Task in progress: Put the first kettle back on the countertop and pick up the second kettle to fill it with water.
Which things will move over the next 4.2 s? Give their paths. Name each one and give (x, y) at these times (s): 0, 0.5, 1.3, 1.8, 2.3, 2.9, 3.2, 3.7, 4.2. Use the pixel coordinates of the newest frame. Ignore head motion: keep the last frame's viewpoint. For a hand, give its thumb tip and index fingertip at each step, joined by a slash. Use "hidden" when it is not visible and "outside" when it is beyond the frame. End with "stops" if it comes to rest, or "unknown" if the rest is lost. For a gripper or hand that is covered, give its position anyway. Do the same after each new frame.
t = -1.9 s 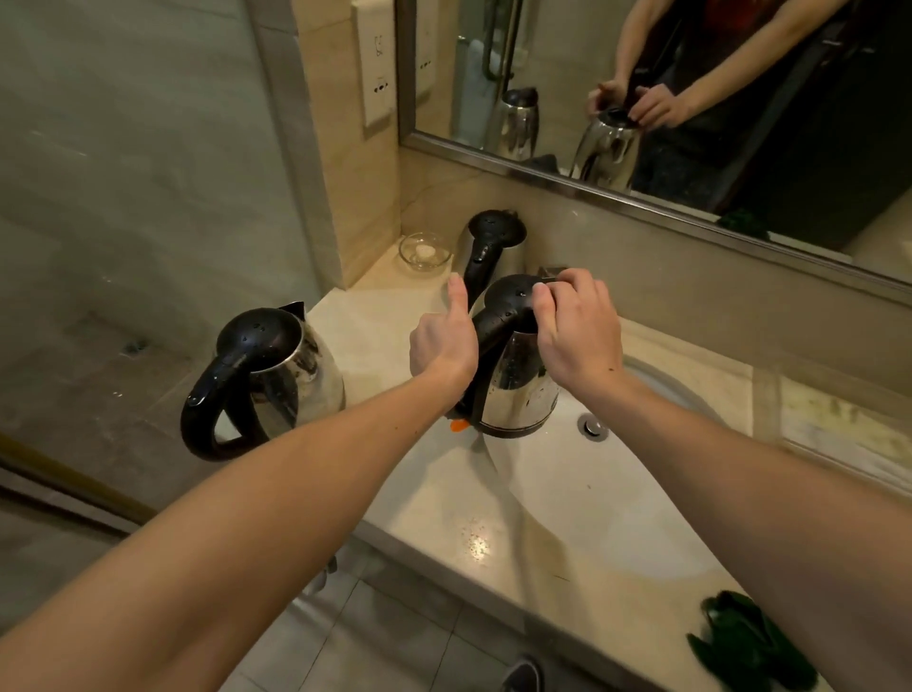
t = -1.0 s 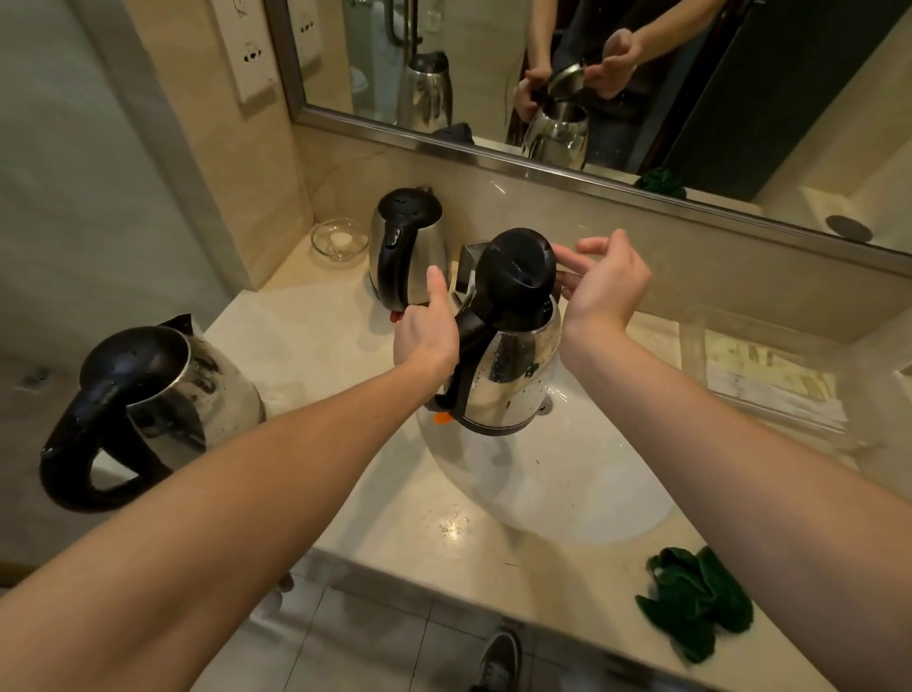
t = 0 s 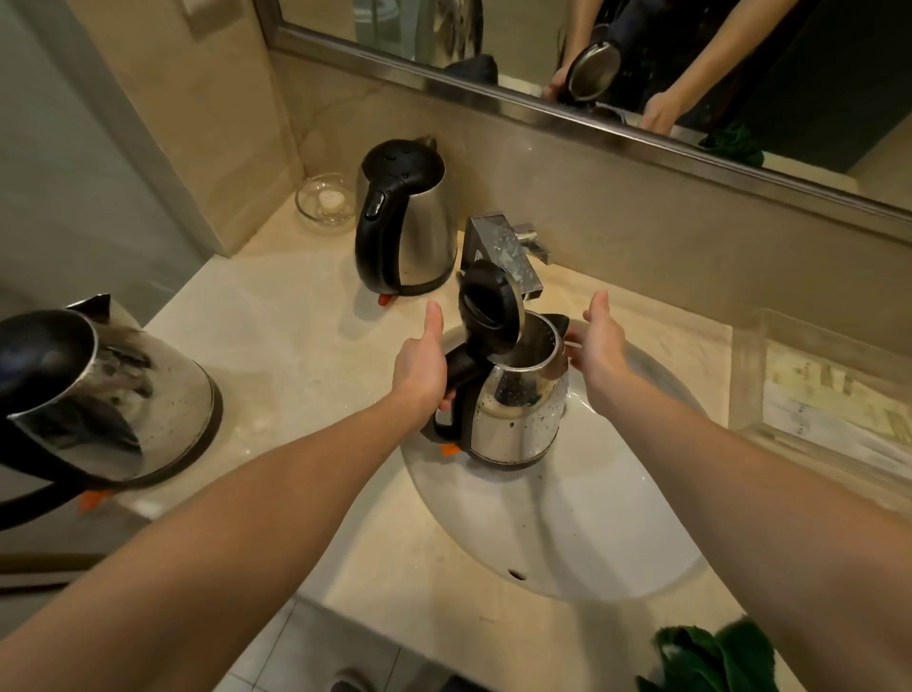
stainless steel kettle with black handle and lid: (510, 394) (508, 367) (511, 367) (509, 373) stops
left hand: (430, 303)/(454, 359) (418, 295)/(444, 350) (423, 288)/(451, 344) (427, 302)/(454, 352) (422, 297)/(449, 348) (413, 294)/(432, 349) (412, 294)/(429, 346) (417, 293)/(442, 343) (422, 294)/(443, 345)
right hand: (599, 294)/(574, 311) (550, 254)/(531, 257) (563, 238)/(539, 248) (568, 270)/(533, 301) (562, 283)/(522, 305) (571, 284)/(530, 299) (572, 285)/(531, 300) (575, 286)/(534, 303) (571, 286)/(533, 309)

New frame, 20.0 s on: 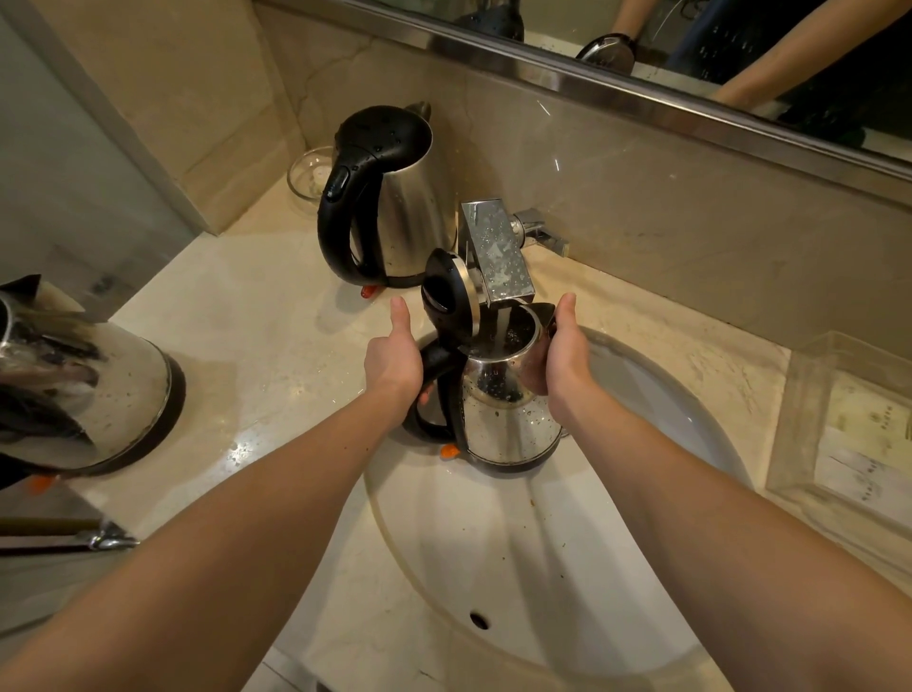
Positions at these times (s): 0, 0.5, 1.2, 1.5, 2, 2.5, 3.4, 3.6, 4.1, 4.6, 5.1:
right hand: (568, 295)/(522, 318) (568, 299)/(517, 323) (565, 292)/(518, 320) (570, 296)/(520, 319) (570, 297)/(518, 324) (568, 295)/(514, 322) (569, 295)/(519, 315) (569, 294)/(522, 316) (572, 296)/(520, 323) (573, 293)/(520, 318) (606, 266)/(572, 272)

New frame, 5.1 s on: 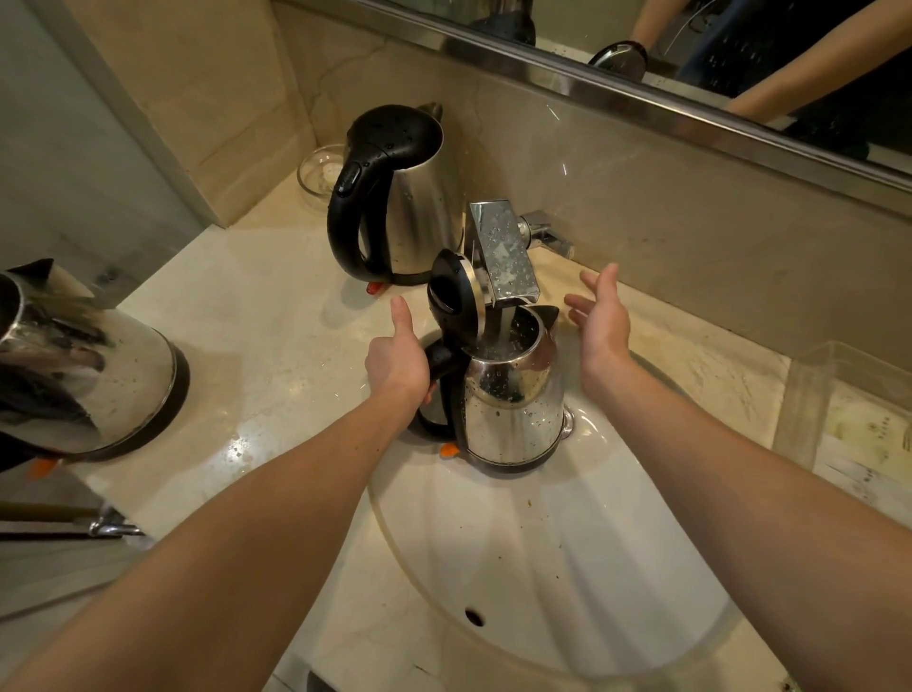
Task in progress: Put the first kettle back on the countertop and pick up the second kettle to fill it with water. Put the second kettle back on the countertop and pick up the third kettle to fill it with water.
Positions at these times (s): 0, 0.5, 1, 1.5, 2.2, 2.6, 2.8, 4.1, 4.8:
stainless steel kettle with black handle and lid: (503, 392) (503, 393) (502, 393) (500, 393) (492, 422) (415, 406) (323, 383) (179, 276) (183, 268)
left hand: (392, 298)/(418, 351) (395, 298)/(416, 351) (392, 299)/(418, 350) (393, 300)/(416, 352) (372, 311)/(400, 365) (236, 264)/(293, 349) (95, 260)/(176, 345) outside/(69, 272) outside/(99, 282)
right hand: (611, 269)/(576, 274) (603, 239)/(572, 241) (601, 271)/(567, 281) (585, 314)/(537, 324) (604, 334)/(549, 336) (553, 284)/(478, 291) (430, 246)/(399, 259) (258, 133)/(254, 172) (227, 88)/(279, 152)

